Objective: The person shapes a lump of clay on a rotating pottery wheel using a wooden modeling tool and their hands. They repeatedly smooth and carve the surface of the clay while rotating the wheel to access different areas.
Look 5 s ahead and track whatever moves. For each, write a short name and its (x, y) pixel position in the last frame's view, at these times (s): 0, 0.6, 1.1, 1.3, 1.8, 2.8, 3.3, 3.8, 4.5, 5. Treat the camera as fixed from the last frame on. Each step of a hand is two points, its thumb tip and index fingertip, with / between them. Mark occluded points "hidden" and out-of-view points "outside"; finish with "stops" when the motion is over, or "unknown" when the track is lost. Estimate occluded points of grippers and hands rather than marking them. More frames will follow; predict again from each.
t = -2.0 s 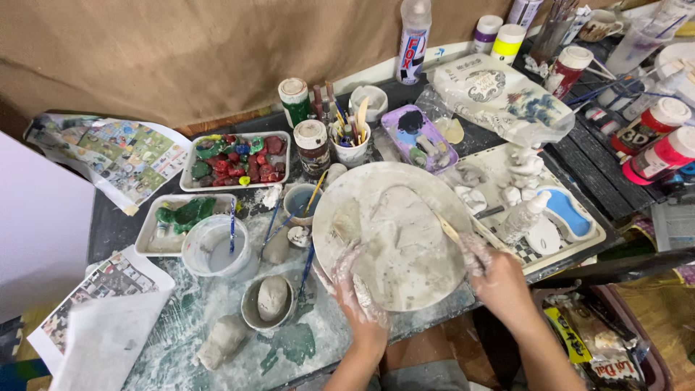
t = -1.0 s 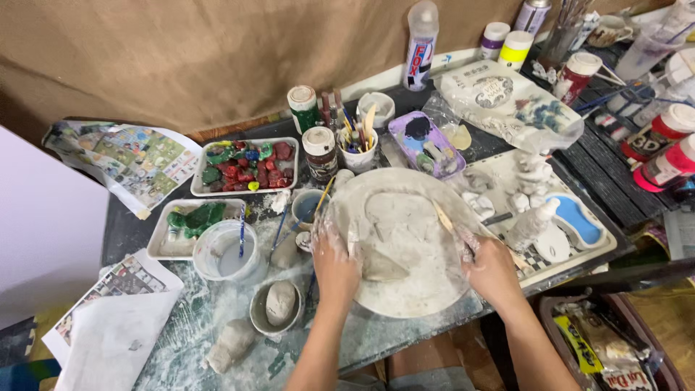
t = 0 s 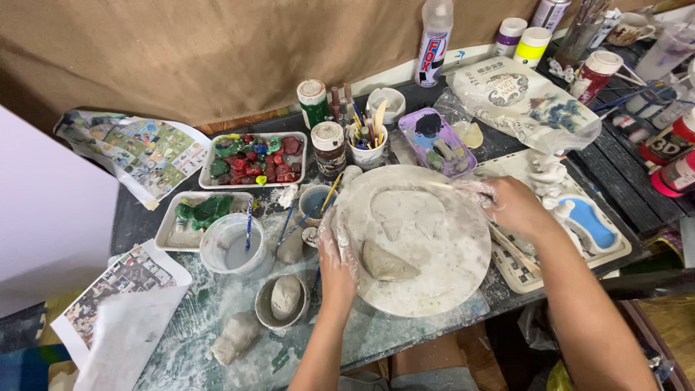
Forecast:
wooden modeling tool: (462, 190) (451, 196) (475, 211) (457, 219) (464, 217) (474, 237) (481, 229) (461, 246) (468, 254) (466, 252)
cat-head-shaped clay slab: (408, 213) (413, 216) (424, 224) (426, 223) (426, 231) (419, 250) (406, 256) stops
left hand: (344, 235)/(331, 213) (340, 217)/(335, 200) (349, 244)/(326, 223) (347, 240)/(322, 220) (340, 226)/(325, 206) (349, 240)/(319, 218) (335, 237)/(313, 217) (342, 244)/(322, 224) stops
right hand: (487, 211)/(474, 193) (477, 206)/(451, 192) (494, 234)/(491, 224) (478, 247)/(481, 244) (486, 243)/(477, 222) (505, 254)/(493, 242) (498, 247)/(484, 231) (488, 268)/(472, 248) (508, 281)/(495, 267) (503, 276)/(495, 264)

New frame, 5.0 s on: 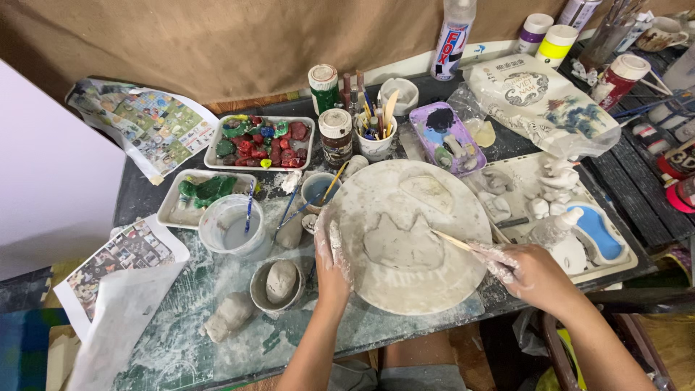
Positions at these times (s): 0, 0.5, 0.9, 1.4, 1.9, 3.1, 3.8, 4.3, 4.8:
wooden modeling tool: (467, 248) (470, 248) (466, 245) (465, 239) (464, 239) (472, 237) (488, 242) stops
left hand: (339, 229)/(328, 209) (339, 232)/(328, 209) (338, 232)/(329, 210) (336, 237)/(330, 215) (362, 234)/(344, 210) (429, 240)/(415, 189) (427, 265)/(425, 221) (410, 266)/(418, 228) (409, 272)/(416, 226)
right hand: (502, 274)/(495, 262) (503, 265)/(492, 257) (501, 268)/(478, 242) (479, 269)/(472, 253) (486, 274)/(484, 253) (487, 265)/(480, 239) (495, 270)/(497, 246) (492, 270)/(495, 245) (489, 268)/(492, 244)

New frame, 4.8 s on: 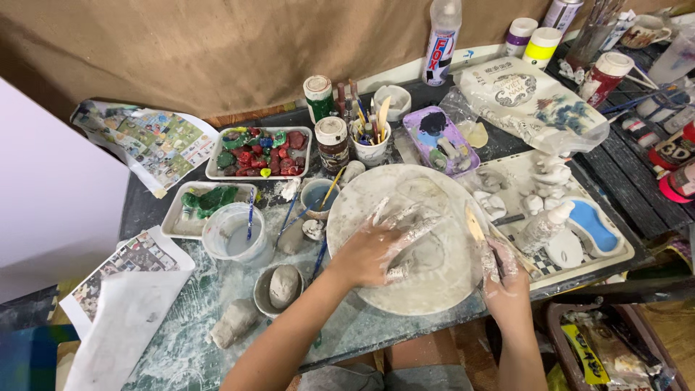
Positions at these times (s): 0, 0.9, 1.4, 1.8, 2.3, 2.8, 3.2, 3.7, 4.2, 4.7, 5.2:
wooden modeling tool: (479, 238) (477, 239) (446, 241) (473, 240) (475, 250) (479, 255) (463, 244) (477, 297) (486, 228) (484, 247) (434, 236)
left hand: (407, 271)/(411, 225) (401, 263)/(391, 218) (398, 267)/(385, 227) (399, 274)/(388, 240) (396, 278)/(389, 239) (399, 269)/(390, 236) (405, 268)/(396, 234) (400, 267)/(391, 234) (352, 247)/(322, 219) (345, 247)/(328, 222) (380, 269)/(366, 225)
right hand: (486, 263)/(487, 239) (485, 268)/(481, 238) (473, 280)/(473, 263) (494, 273)/(481, 251) (503, 272)/(496, 262) (507, 276)/(491, 258) (495, 270)/(486, 254) (497, 322)/(489, 288) (501, 245)/(501, 224) (498, 251)/(493, 251) (435, 246)/(431, 231)

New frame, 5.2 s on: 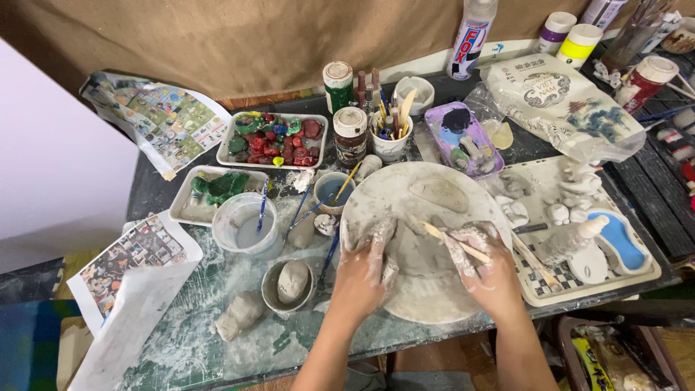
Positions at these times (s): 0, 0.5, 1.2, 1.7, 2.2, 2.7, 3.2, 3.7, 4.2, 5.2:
wooden modeling tool: (456, 243) (449, 244) (458, 238) (429, 256) (432, 257) (416, 261) (422, 256) (437, 264) (509, 257) (452, 208)
left hand: (395, 273)/(384, 226) (400, 265)/(380, 216) (397, 268)/(382, 219) (398, 271)/(375, 216) (396, 277)/(378, 227) (399, 276)/(375, 239) (396, 278)/(374, 241) (401, 283)/(371, 237) (402, 275)/(395, 231) (382, 244)/(373, 210)
right hand: (456, 255)/(453, 238) (453, 252)/(449, 238) (457, 253)/(459, 242) (430, 267)/(430, 260) (452, 287)/(444, 270) (445, 315)/(431, 292) (440, 315)/(441, 285) (458, 283)/(444, 259) (526, 273)/(525, 255) (465, 219)/(456, 200)

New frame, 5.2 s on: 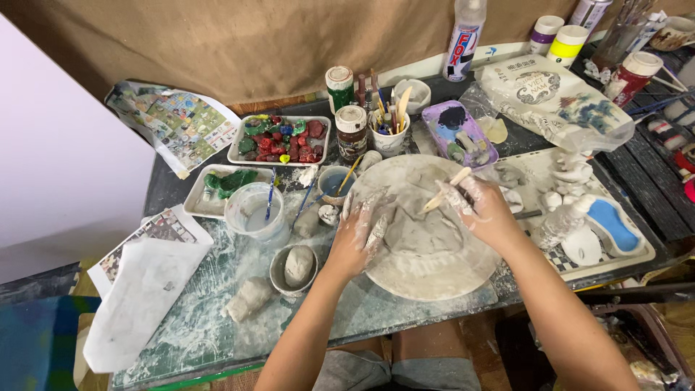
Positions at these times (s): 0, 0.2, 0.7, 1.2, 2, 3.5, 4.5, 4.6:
wooden modeling tool: (445, 191) (446, 193) (463, 183) (465, 196) (479, 201) (532, 282) (537, 281) (541, 283)
left hand: (381, 228)/(372, 196) (379, 233)/(373, 201) (415, 222)/(408, 192) (373, 220)/(390, 194) (373, 220)/(370, 196) (379, 258)/(378, 243) (368, 245)/(375, 244) (366, 247)/(375, 247)
right hand: (458, 201)/(448, 184) (456, 202)/(444, 183) (473, 179)/(483, 167) (467, 207)/(458, 198) (476, 204)/(473, 196) (539, 279)/(537, 271) (545, 280)/(542, 272) (547, 280)/(542, 273)

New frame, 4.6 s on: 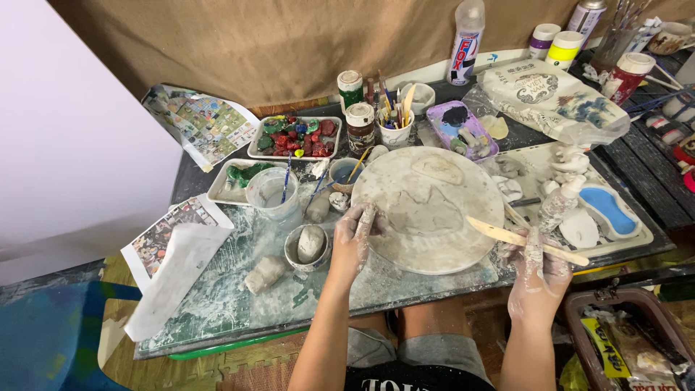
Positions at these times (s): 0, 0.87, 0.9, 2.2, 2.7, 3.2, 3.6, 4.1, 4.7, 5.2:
wooden modeling tool: (528, 241) (538, 241) (540, 241) (474, 238) (462, 236) (489, 228) (505, 232) (490, 237) (478, 223) (480, 232)
left hand: (372, 211)/(380, 214) (366, 221)/(372, 201) (365, 221)/(372, 202) (435, 224)/(437, 219) (434, 225)/(437, 220) (416, 212)/(419, 195) (381, 219)/(391, 194) (392, 214)/(390, 197) (400, 217)/(391, 212) (387, 218)/(383, 202)
right hand: (533, 238)/(529, 233) (541, 243)/(540, 235) (543, 244)/(541, 235) (506, 246)/(496, 236) (487, 245)/(478, 236) (518, 237)/(506, 233) (505, 238)/(509, 225) (510, 268)/(495, 244) (477, 233)/(483, 222) (481, 249)/(486, 238)

